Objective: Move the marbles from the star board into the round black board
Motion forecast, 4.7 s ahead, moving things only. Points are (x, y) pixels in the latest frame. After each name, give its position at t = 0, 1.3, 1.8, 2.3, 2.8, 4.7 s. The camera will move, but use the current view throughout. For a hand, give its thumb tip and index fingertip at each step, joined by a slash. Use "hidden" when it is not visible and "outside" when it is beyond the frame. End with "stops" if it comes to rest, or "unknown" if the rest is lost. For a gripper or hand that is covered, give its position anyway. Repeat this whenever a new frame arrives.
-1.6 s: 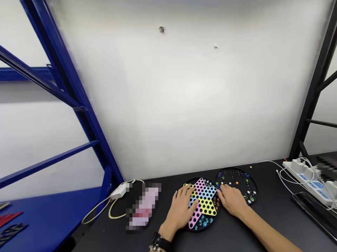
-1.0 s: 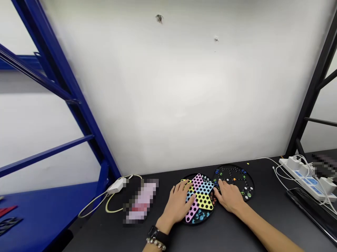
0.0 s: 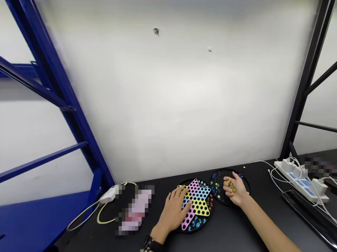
handful of yellow marbles: (231, 186) hidden hidden hidden hidden (186, 184)
left hand: (189, 200)/(189, 190) (187, 202)/(185, 192) (187, 200)/(186, 198) stops
right hand: (231, 172)/(226, 179) (177, 173)/(184, 181) (178, 181)/(181, 187) (181, 176)/(184, 177) (183, 172)/(183, 175) (214, 176)/(214, 174)

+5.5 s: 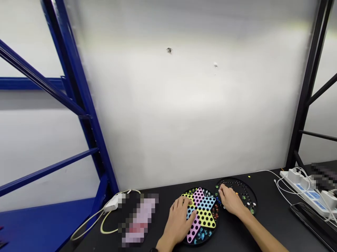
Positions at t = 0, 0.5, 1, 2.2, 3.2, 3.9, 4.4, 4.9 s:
left hand: (193, 209)/(193, 207) (193, 211)/(192, 208) (193, 210)/(192, 207) (173, 192)/(173, 192) (170, 192)/(172, 193) (177, 193)/(178, 194) stops
right hand: (220, 189)/(220, 194) (222, 202)/(216, 196) (221, 205)/(219, 204) (210, 190)/(218, 202) (174, 246)/(171, 223) (237, 205)/(243, 213) (233, 208)/(244, 215) unknown

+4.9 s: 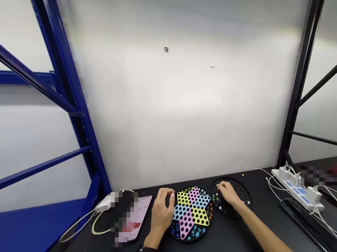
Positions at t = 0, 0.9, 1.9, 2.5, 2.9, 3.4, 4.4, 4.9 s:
handful of green marbles: (215, 200) hidden hidden (243, 197) hidden hidden (242, 202) (219, 203)
left hand: (172, 193)/(174, 194) (175, 195)/(177, 196) (176, 195)/(178, 196) (176, 195)/(178, 195) (178, 195)/(180, 196) (179, 195)/(180, 197) (216, 193)/(217, 195) (152, 199)/(151, 201)

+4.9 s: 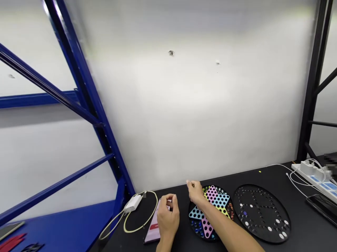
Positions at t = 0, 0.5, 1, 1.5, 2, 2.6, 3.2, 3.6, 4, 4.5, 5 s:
round black board lid with printed top: (262, 213) (262, 213) (262, 213) (262, 213) (262, 213) (262, 213) (266, 210) (242, 212) (218, 214) (214, 212) (214, 211)
handful of green marbles: (240, 199) (218, 200) (196, 202) stops
left hand: (174, 196)/(174, 199) (176, 197)/(176, 199) (189, 204)/(191, 204) (194, 205)/(198, 207) (192, 195)/(194, 197) (192, 206)/(196, 206) (192, 208)/(196, 208) (193, 206)/(196, 204) (184, 199)/(192, 202) (196, 210)/(194, 198) (202, 206)/(199, 191)
right hand: (187, 181)/(192, 190) (185, 201)/(186, 203) (210, 202)/(208, 194) (222, 201)/(220, 198) (224, 204)/(222, 200) (225, 204)/(222, 200) (254, 229)/(253, 220) unknown

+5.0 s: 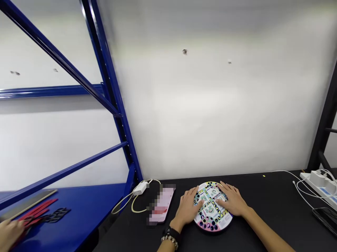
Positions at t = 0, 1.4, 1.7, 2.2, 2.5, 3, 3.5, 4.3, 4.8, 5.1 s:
round black board lid with printed top: (212, 206) (213, 207) (220, 207) (261, 194) (262, 200) (262, 200) (262, 200) (264, 199) stops
left hand: (201, 200)/(199, 186) (197, 195)/(194, 188) (193, 191)/(193, 185) (198, 197)/(199, 192) (198, 198)/(199, 193) (198, 198)/(199, 194) (198, 199)/(200, 195) (200, 203)/(200, 195) (199, 200)/(196, 192) (199, 200)/(197, 193)
right hand: (217, 200)/(217, 185) (222, 194)/(223, 183) (232, 178)/(230, 179) (252, 197)/(251, 199) (242, 199)/(239, 200) (217, 188)/(218, 188) (220, 185)/(223, 194) (244, 181)/(246, 186) (224, 194)/(227, 196) (223, 193)/(226, 195)

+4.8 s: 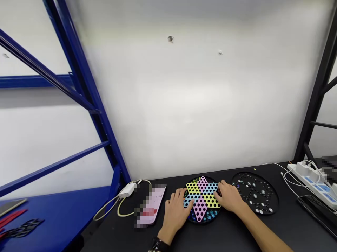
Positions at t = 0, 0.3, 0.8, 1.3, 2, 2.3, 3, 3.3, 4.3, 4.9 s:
left hand: (190, 199)/(188, 190) (190, 198)/(188, 191) (190, 198)/(188, 191) (190, 198)/(188, 191) (189, 198)/(188, 191) (189, 198)/(188, 191) (217, 240)/(213, 236) (214, 232)/(213, 233) (207, 217)/(207, 217) (195, 201)/(195, 197)
right hand: (216, 190)/(219, 192) (215, 189)/(218, 191) (217, 191)/(218, 197) (218, 192)/(218, 195) (217, 190)/(220, 200) (225, 177)/(225, 190) (219, 218)/(220, 216) (218, 223)/(217, 226) (232, 189)/(232, 189) (216, 214)/(217, 210)

